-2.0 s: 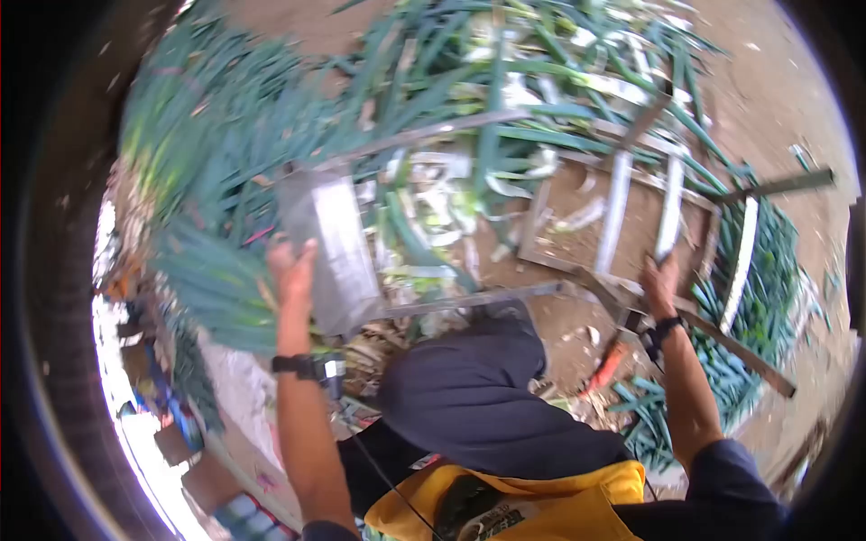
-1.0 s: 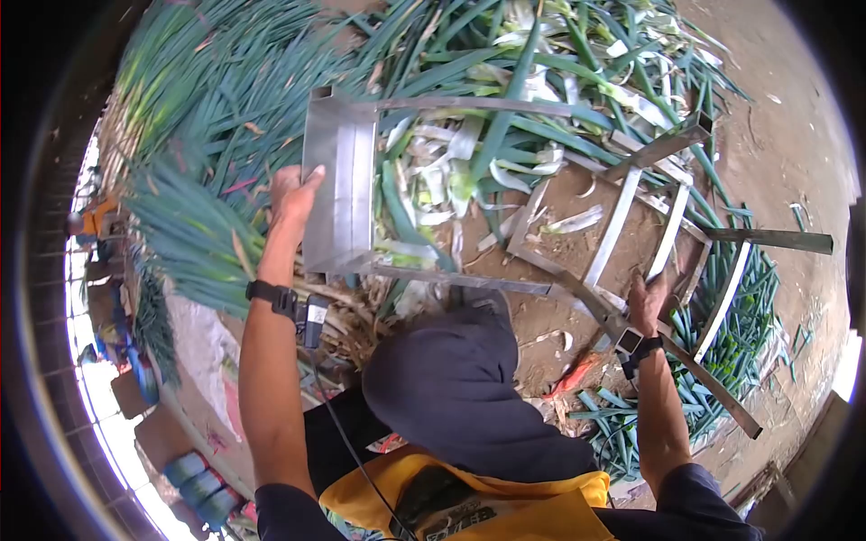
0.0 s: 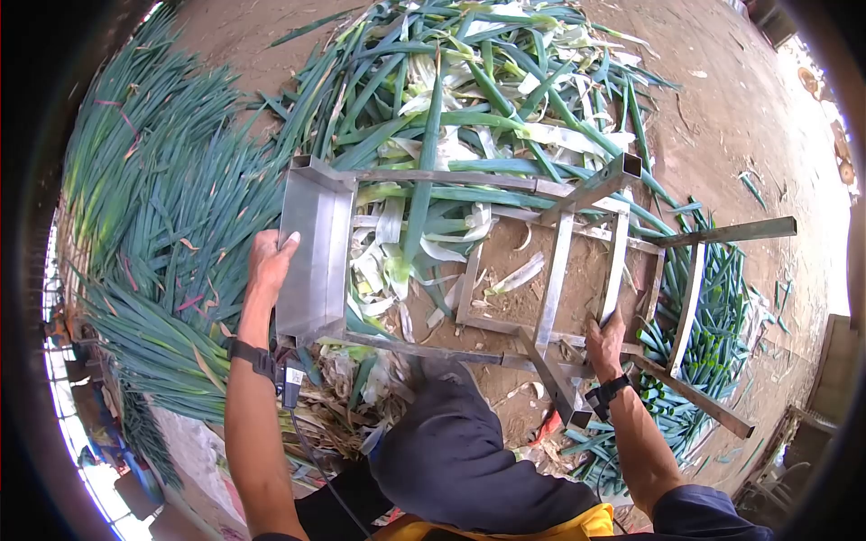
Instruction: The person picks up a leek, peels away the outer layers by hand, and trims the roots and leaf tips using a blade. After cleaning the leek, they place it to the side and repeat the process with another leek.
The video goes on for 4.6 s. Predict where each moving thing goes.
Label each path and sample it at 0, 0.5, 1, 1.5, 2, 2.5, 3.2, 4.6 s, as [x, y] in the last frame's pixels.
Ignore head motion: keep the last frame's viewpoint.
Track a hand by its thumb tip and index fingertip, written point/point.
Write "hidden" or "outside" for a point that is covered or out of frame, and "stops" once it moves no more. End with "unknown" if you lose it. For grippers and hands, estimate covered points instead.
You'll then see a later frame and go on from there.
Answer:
metal frame rack: [528, 270] [549, 272] [547, 275] [544, 272] [545, 273] [541, 283] [518, 238] [530, 191]
left hand: [296, 234]/[286, 254] [363, 224]/[350, 239] [403, 250]/[397, 240] [383, 263]/[375, 261] [342, 261]/[334, 264] [335, 318]/[314, 304] [286, 421]/[272, 401] [211, 522]/[217, 507]
right hand: [593, 315]/[606, 304] [593, 315]/[605, 302] [594, 316]/[607, 307] [594, 319]/[607, 312] [583, 331]/[600, 316] [562, 395]/[565, 383] [541, 413]/[543, 396] outside

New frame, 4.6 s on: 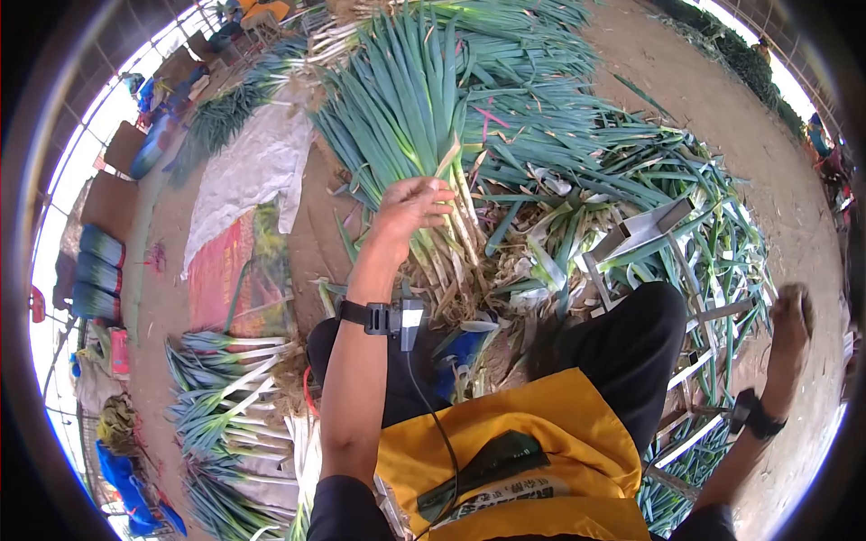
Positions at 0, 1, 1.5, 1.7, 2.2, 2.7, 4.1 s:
leek: hidden [447, 154] [447, 154] [447, 154] [451, 148] [491, 101] [267, 170]
left hand: [437, 181]/[445, 188] [364, 150]/[378, 158] [357, 139]/[370, 149] [358, 137]/[371, 148] [368, 130]/[380, 142] [394, 140]/[410, 154] [274, 159]/[320, 139]
right hand: [784, 302]/[780, 296] [453, 224]/[459, 223] [442, 231]/[450, 222] [473, 198]/[478, 195] [460, 191]/[475, 194] [500, 181]/[500, 176] [512, 318]/[513, 308]

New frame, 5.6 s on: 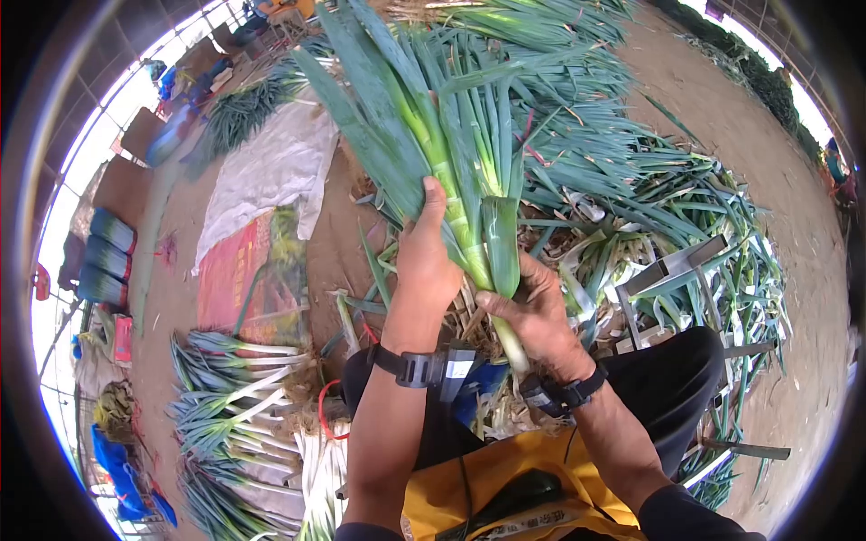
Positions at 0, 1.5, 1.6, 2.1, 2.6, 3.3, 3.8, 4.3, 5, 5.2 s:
leek: [447, 196] [391, 160] [393, 164] [375, 160] [472, 210] [492, 196] [418, 197] [401, 192] [380, 206] [379, 205]
left hand: [437, 181]/[457, 171] [421, 187]/[428, 162] [435, 186]/[434, 160] [467, 189]/[465, 175] [482, 193]/[472, 171] [485, 198]/[474, 180] [415, 177]/[406, 178] [400, 170]/[395, 166] [363, 167]/[372, 159] [361, 166]/[373, 162]
right hand: [479, 299]/[482, 268] [474, 267]/[478, 221] [477, 266]/[486, 218] [490, 284]/[500, 242] [495, 291]/[500, 245] [492, 295]/[498, 274] [534, 346]/[531, 331] [515, 389]/[524, 382] [539, 396]/[544, 389] [644, 282]/[638, 274]

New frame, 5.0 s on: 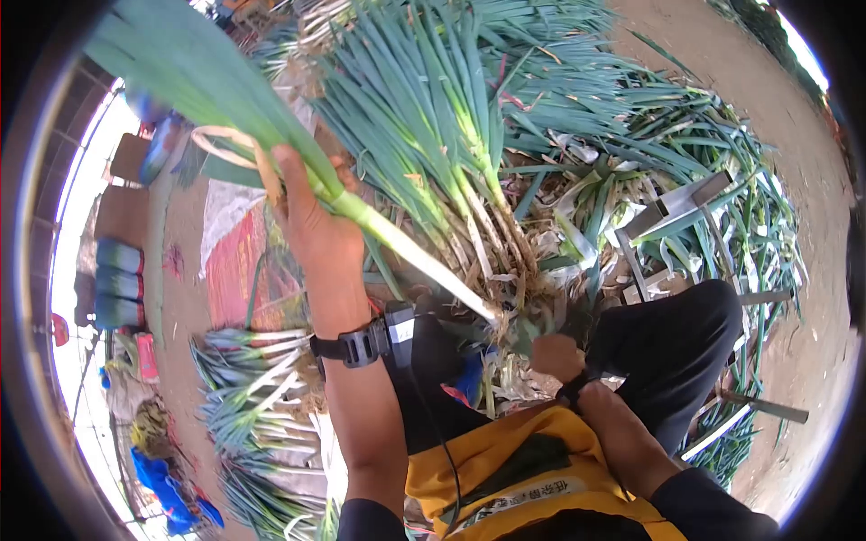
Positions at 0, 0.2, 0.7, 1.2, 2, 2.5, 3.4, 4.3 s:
leek: [325, 183] [320, 184] [336, 191] [339, 194] [351, 192] [358, 183] [317, 204] [308, 225]
left hand: [281, 153]/[298, 140] [275, 153]/[297, 143] [283, 159]/[307, 148] [283, 163]/[306, 157] [298, 163]/[321, 155] [296, 166]/[334, 158] [257, 187]/[302, 177] [227, 202]/[259, 186]
right hand: [539, 355]/[545, 346] [639, 226]/[631, 217] [512, 324]/[507, 304] [504, 333]/[502, 325] [512, 333]/[510, 324] [517, 324]/[515, 323] [566, 297]/[561, 312] [598, 340]/[603, 328]

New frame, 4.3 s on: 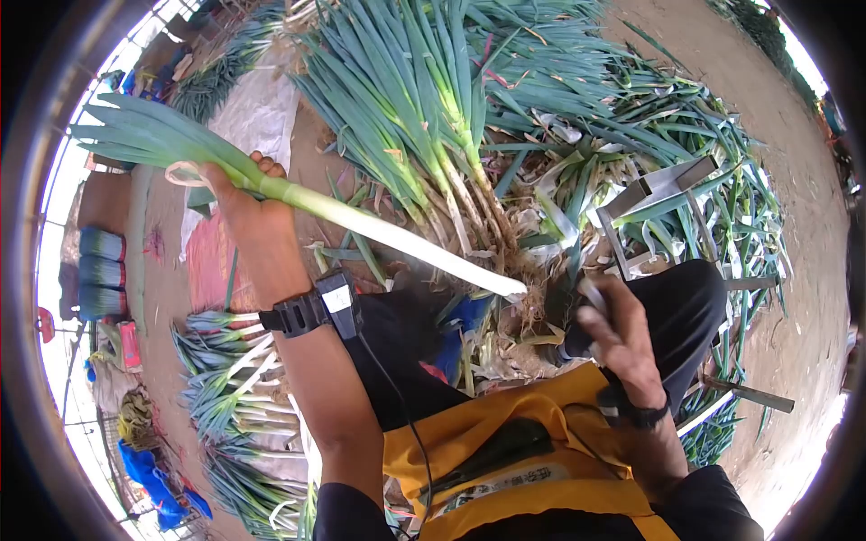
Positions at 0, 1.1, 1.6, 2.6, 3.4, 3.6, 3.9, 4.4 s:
leek: [284, 192] [304, 198] [285, 196] [246, 198] [305, 138] [345, 139] [346, 155] [352, 133]
left hand: [204, 169]/[237, 153] [213, 165]/[250, 151] [211, 173]/[235, 169] [185, 200]/[203, 179] [239, 143]/[276, 110] [269, 131]/[310, 101] [298, 124]/[341, 116] [329, 119]/[389, 114]
right hand: [580, 310]/[585, 298] [555, 347]/[535, 338] [539, 337]/[526, 322] [765, 189]/[776, 168] [483, 277]/[484, 270] [488, 308]/[489, 319] [464, 234]/[453, 213] [363, 118]/[371, 114]

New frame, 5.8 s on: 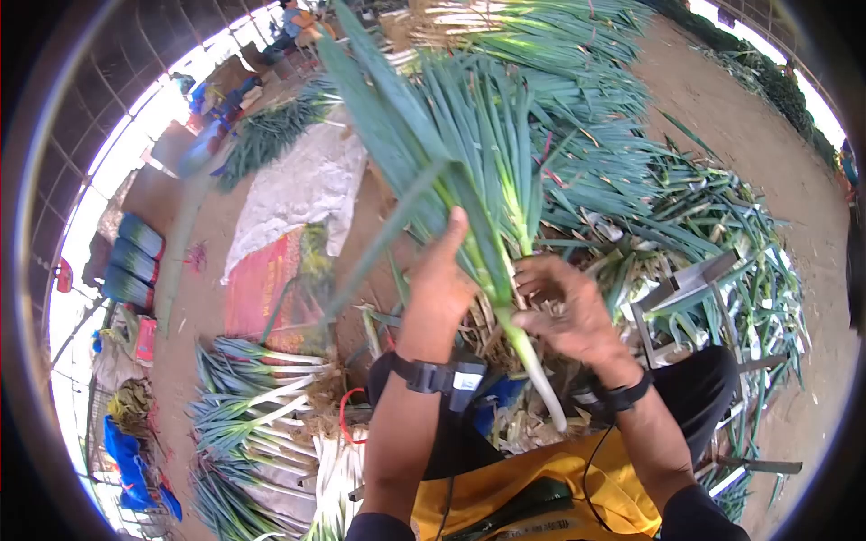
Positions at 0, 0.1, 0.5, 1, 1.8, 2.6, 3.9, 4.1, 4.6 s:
leek: [474, 250] [475, 244] [470, 245] [475, 256] [453, 234] [402, 227] [387, 246] [402, 244] [406, 237]
left hand: [459, 212]/[481, 212] [467, 216]/[482, 209] [464, 218]/[470, 216] [469, 223]/[481, 231] [450, 213]/[458, 223] [405, 213]/[416, 224] [326, 221]/[367, 220] [343, 215]/[386, 218] [364, 215]/[406, 220]
right hand: [520, 317]/[530, 269] [496, 312]/[510, 277] [490, 309]/[496, 293] [509, 356]/[500, 344] [545, 356]/[527, 325] [533, 427]/[512, 402] [567, 320]/[571, 289] [508, 330]/[514, 312] [518, 332]/[510, 312]

